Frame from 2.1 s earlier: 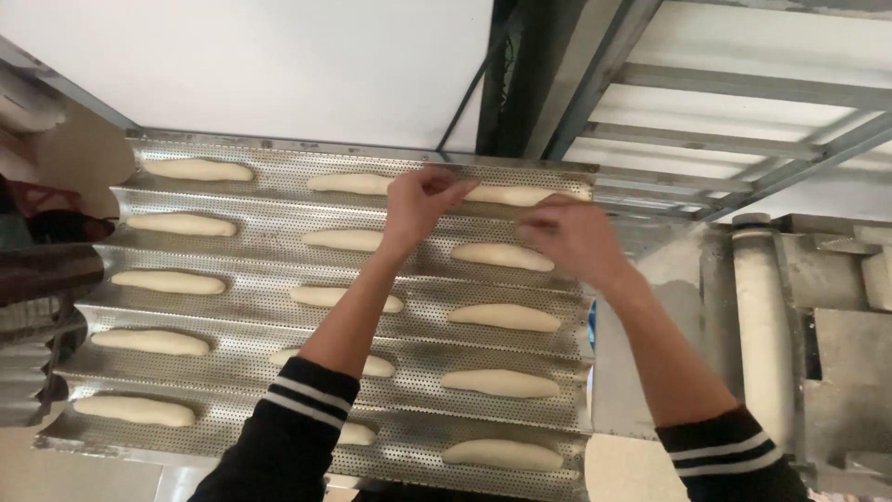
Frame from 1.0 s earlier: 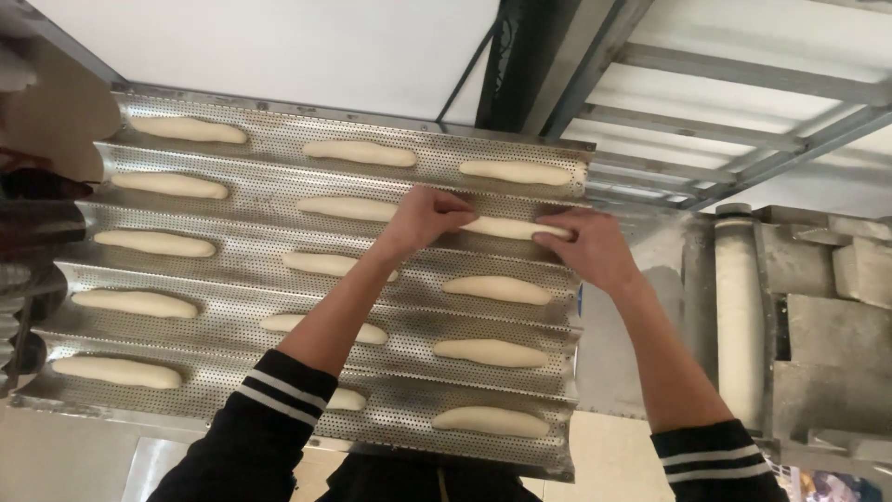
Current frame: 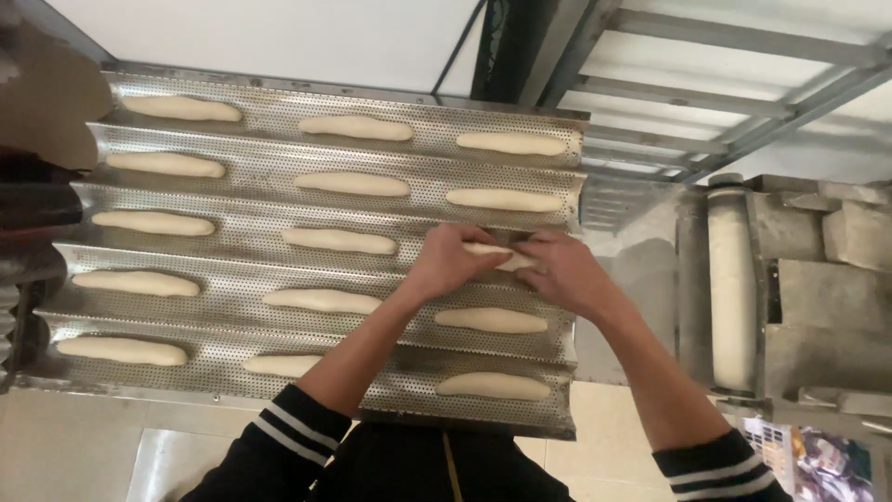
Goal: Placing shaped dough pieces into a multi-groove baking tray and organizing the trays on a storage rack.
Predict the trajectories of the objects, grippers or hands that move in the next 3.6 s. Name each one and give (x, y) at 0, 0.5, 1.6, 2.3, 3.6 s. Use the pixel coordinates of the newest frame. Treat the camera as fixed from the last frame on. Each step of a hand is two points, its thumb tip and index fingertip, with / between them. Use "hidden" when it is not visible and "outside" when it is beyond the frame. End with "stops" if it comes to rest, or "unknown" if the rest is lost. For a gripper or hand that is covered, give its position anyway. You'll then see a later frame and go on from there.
shaped dough piece: (491, 319) (491, 319) (493, 315) (499, 325) (488, 339)
left hand: (512, 263)/(500, 250) (480, 252)/(475, 244) (503, 324)/(495, 298) (458, 325)/(434, 307) (457, 403)/(454, 381)
right hand: (514, 276)/(511, 251) (538, 265)/(536, 249) (512, 335)/(510, 304) (554, 329)/(554, 316) (533, 398)/(534, 377)

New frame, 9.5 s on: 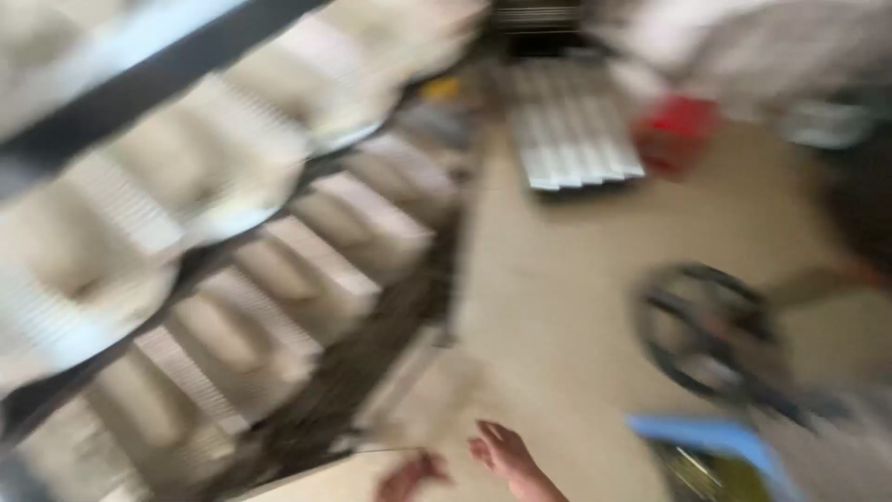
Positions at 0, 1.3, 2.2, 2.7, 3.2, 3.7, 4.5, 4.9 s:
left hand: (426, 461)/(446, 462) outside outside outside outside outside outside outside
right hand: (480, 419)/(477, 420) outside outside outside outside outside outside outside

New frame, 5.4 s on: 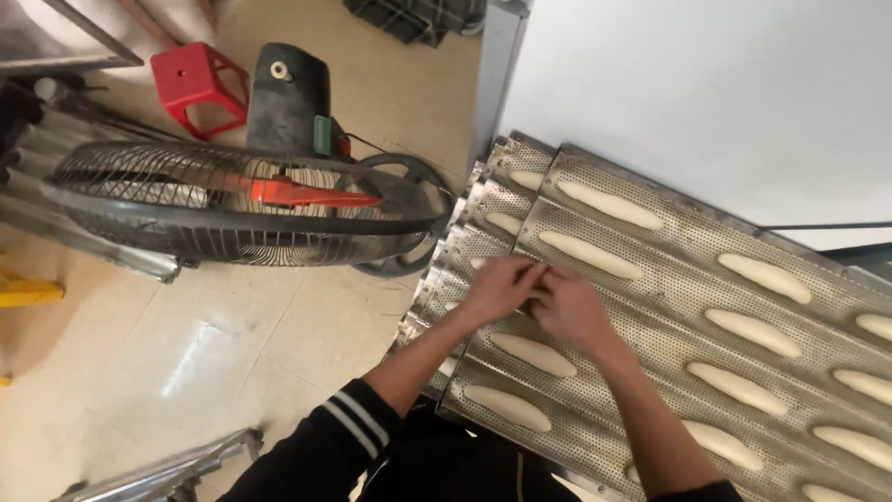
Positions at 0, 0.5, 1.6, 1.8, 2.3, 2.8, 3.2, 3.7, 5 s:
shaped dough piece: (537, 289) (569, 288) (564, 302) stops
shaped dough piece: (534, 354) (534, 354) (522, 351) (540, 354) (550, 363) (548, 356) stops
shaped dough piece: (509, 407) (509, 407) (509, 407) (509, 407) (509, 407) (509, 407) (497, 397) (516, 412) (557, 419)
left hand: (550, 271)/(548, 281) (581, 286)/(578, 275) (547, 330)/(539, 349) (555, 369)/(544, 345) (543, 365)/(538, 343) (513, 343)/(505, 322) (500, 373)/(495, 356) (521, 437)/(520, 410) (651, 302)/(640, 289)
right hand: (528, 305)/(528, 289) (580, 310)/(585, 287) (516, 364)/(523, 341) (550, 375)/(557, 351) (572, 384)/(574, 365) (589, 381)/(593, 369) (497, 407)/(496, 387) (525, 430)/(529, 402) (758, 303)/(757, 284)

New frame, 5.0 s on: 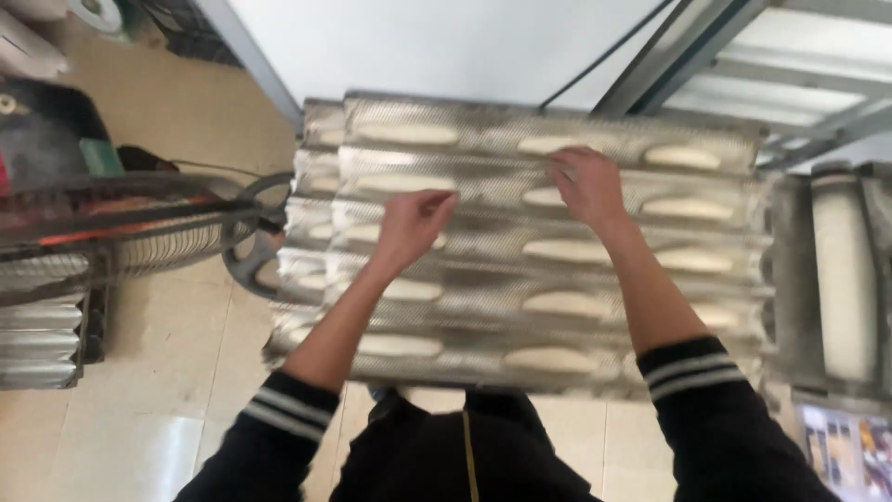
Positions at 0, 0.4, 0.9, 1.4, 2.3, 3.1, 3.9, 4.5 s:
shaped dough piece: (553, 145) (556, 141) (580, 125) (569, 147) (562, 146) stops
shaped dough piece: (552, 197) (552, 197) (552, 197) (552, 197) (574, 178) (560, 197) stops
left hand: (451, 200)/(448, 195) (551, 111)/(547, 134) (577, 115)/(568, 112) (542, 138)/(520, 133) (584, 173)/(574, 166) (541, 187)/(516, 189) (563, 223)/(555, 224) (530, 244)/(508, 237)
right hand: (549, 170)/(546, 155) (550, 152)/(548, 134) (593, 136)/(588, 118) (600, 149)/(603, 140) (584, 196)/(582, 178) (572, 232)/(565, 224) (598, 246)/(589, 229) (571, 287)/(567, 279)

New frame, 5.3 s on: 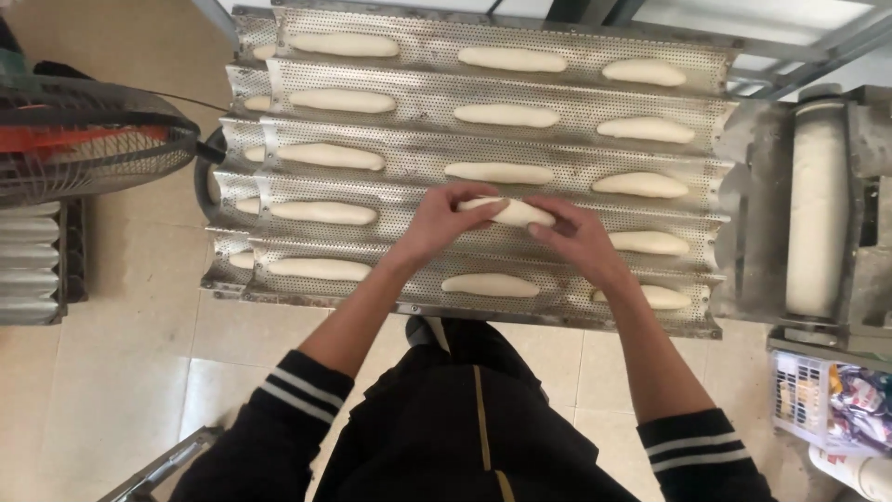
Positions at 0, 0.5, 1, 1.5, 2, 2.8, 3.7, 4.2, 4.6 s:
shaped dough piece: (507, 211) (497, 230) (489, 226) stops
shaped dough piece: (491, 284) (491, 284) (462, 287) (480, 281) (480, 295) (586, 240) stops
shaped dough piece: (644, 72) (644, 72) (644, 72) (644, 72) (640, 71) (635, 68) (683, 57) (670, 68) (673, 62)
shaped dough piece: (645, 130) (645, 130) (645, 130) (645, 130) (645, 130) (645, 130) (645, 130) (645, 130) (621, 127)
left hand: (502, 208)/(497, 195) (456, 225)/(436, 215) (462, 258)/(468, 273) (481, 277)/(475, 254) (441, 283)/(427, 271) (606, 57)/(597, 63) (644, 51)/(632, 45) (623, 72)/(616, 65) (642, 91)/(631, 104)
right hand: (525, 230)/(524, 203) (535, 234)/(539, 222) (458, 299)/(458, 275) (500, 293)/(497, 265) (522, 294)/(519, 279) (616, 77)/(608, 60) (715, 61)/(710, 52) (706, 77)/(704, 62) (620, 137)/(611, 125)

